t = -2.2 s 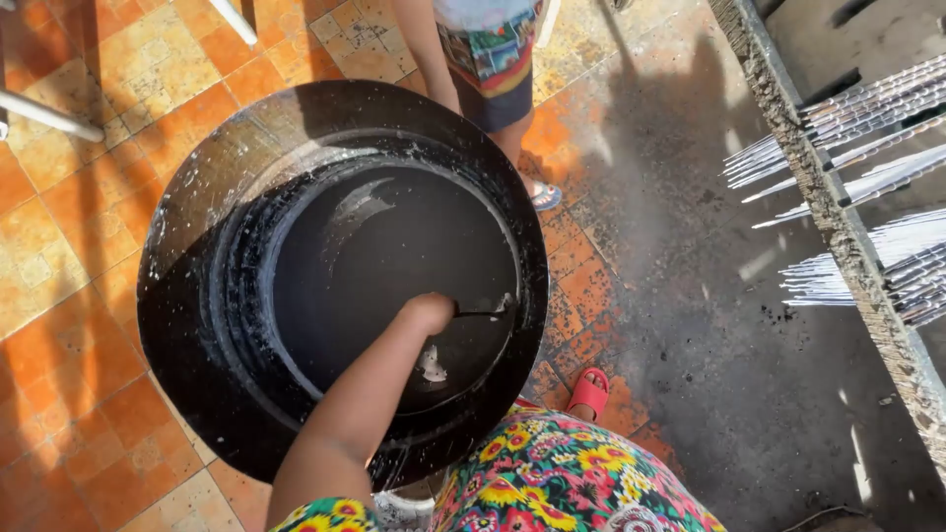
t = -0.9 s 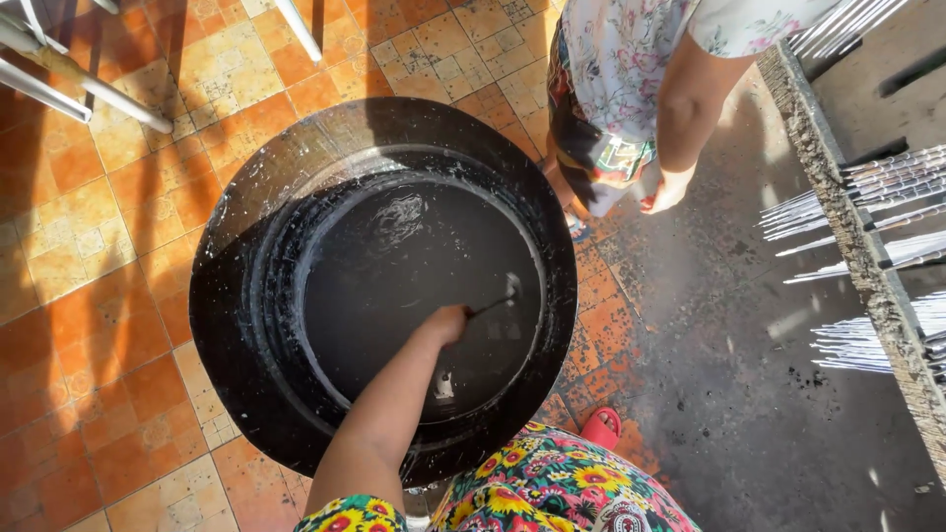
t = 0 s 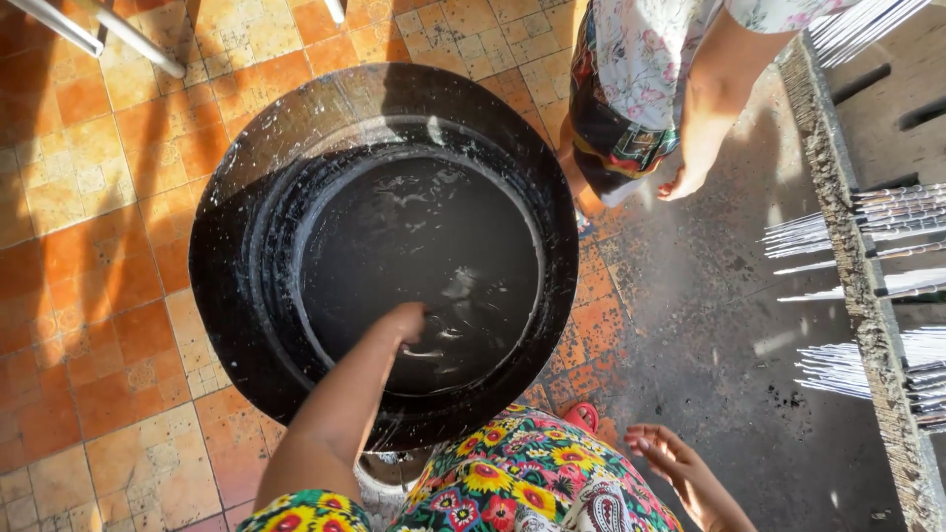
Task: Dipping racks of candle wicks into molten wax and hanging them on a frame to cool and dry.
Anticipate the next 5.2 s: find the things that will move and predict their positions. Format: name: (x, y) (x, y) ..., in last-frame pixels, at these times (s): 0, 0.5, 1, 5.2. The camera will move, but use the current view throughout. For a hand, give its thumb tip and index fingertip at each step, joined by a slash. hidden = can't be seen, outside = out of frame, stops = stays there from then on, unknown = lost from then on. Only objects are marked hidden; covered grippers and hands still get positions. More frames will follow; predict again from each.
wax-coated metal spoon: (433, 306) (474, 345) (392, 358) outside
left hand: (413, 332)/(431, 317) (441, 355)/(463, 350) (376, 355)/(375, 362) unknown
right hand: (642, 440)/(626, 433) (674, 409)/(671, 395) (658, 463)/(660, 460) outside

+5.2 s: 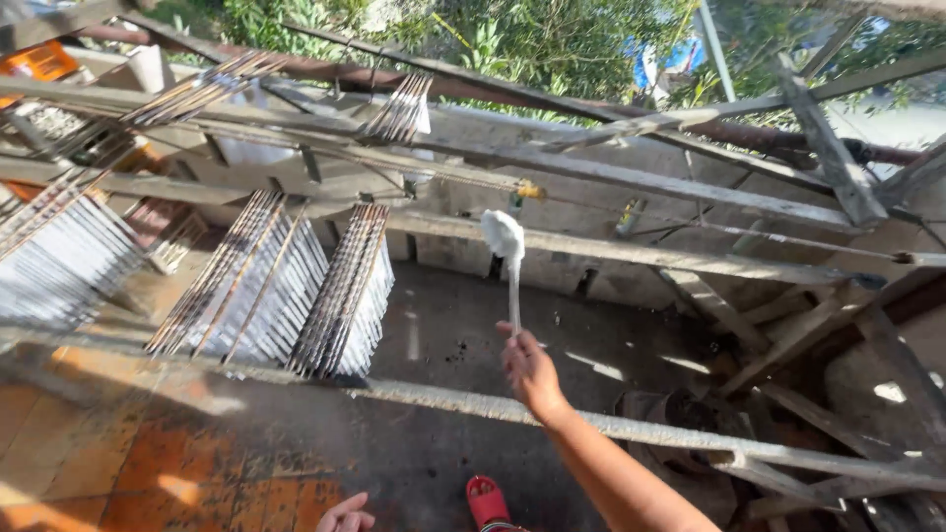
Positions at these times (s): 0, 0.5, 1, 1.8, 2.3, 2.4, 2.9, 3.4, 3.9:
wax-coated metal spoon: (513, 281) (630, 161) (601, 158) (596, 153) (596, 153) (596, 153) (596, 153) (596, 153) hidden
wooden rod with hanging candle wicks: (266, 281) (266, 281) (266, 281) (266, 281) (266, 281) (266, 281) (305, 273) (195, 202) (116, 430)
right hand: (512, 341)/(500, 328) (646, 186)/(648, 175) (619, 174)/(618, 169) (582, 190)/(595, 158) (529, 364)/(525, 338) (532, 372)/(528, 345) (535, 367)/(531, 342) (510, 331)/(505, 313) (399, 289)/(380, 265)

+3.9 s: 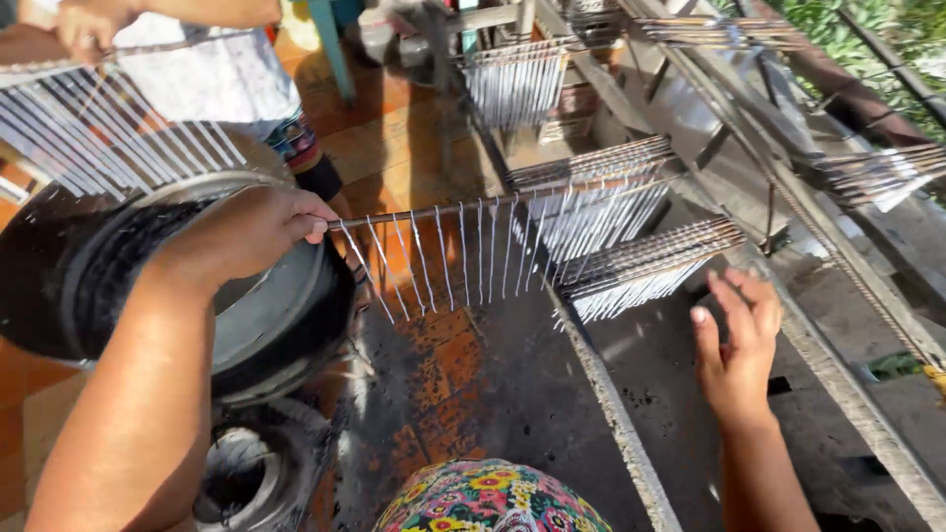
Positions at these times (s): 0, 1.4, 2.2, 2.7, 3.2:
wooden rod with hanging candle wicks: (466, 205) (111, 284) (159, 172) (154, 161) (97, 167)
left hand: (309, 221)/(332, 227) outside/(2, 300) (12, 183)/(40, 179) (70, 132)/(71, 121) outside
right hand: (703, 312)/(711, 279) (237, 247)/(236, 238) (295, 109)/(295, 108) (269, 103)/(272, 100) (222, 99)/(224, 98)

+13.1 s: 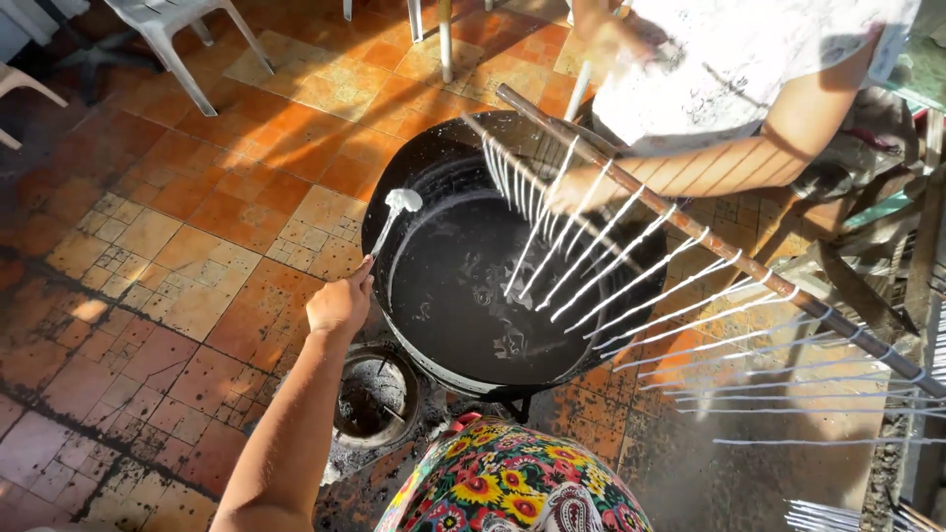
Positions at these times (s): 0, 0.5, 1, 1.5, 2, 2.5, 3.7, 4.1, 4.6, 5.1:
wax-coated metal spoon: (381, 238) (368, 211) (368, 221) (358, 242) (358, 242) (369, 208) (375, 222) stops
wooden rod with hanging candle wicks: hidden hidden (612, 273) (537, 250) (521, 238) (527, 238) (521, 238) (514, 228) (520, 244) (509, 259)
left hand: (369, 278)/(373, 259) (357, 256)/(356, 235) (364, 261)/(360, 240) (261, 202)/(239, 177) (239, 151)/(264, 165) (370, 231)/(368, 229) (459, 220)/(447, 220) (459, 229)/(444, 217) (458, 238)/(441, 240) (466, 261)/(458, 255)

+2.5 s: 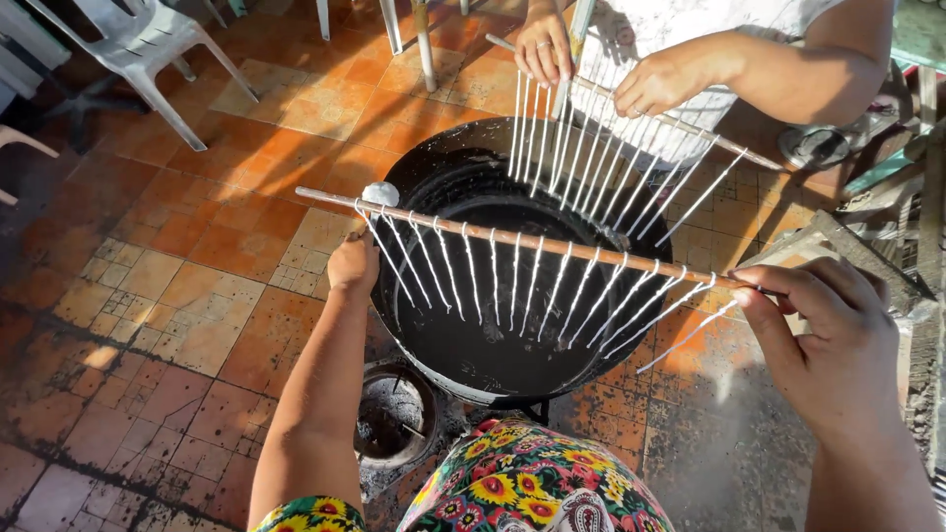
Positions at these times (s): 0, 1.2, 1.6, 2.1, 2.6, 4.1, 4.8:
wooden rod with hanging candle wicks: (532, 242) (527, 245) (519, 236) (526, 250) (515, 263) (503, 293) (499, 278)
left hand: (372, 248)/(369, 246) (463, 233)/(450, 235) (463, 243)/(447, 232) (463, 252)/(445, 255) (472, 271)/(463, 265) (489, 305)/(478, 305) (488, 288)/(479, 292)
right hand: (750, 292)/(749, 283) (738, 275)/(737, 266) (738, 266)/(737, 256) (704, 304)/(754, 226) (765, 418)/(783, 409) (558, 335)/(562, 328) (564, 328)/(566, 324)

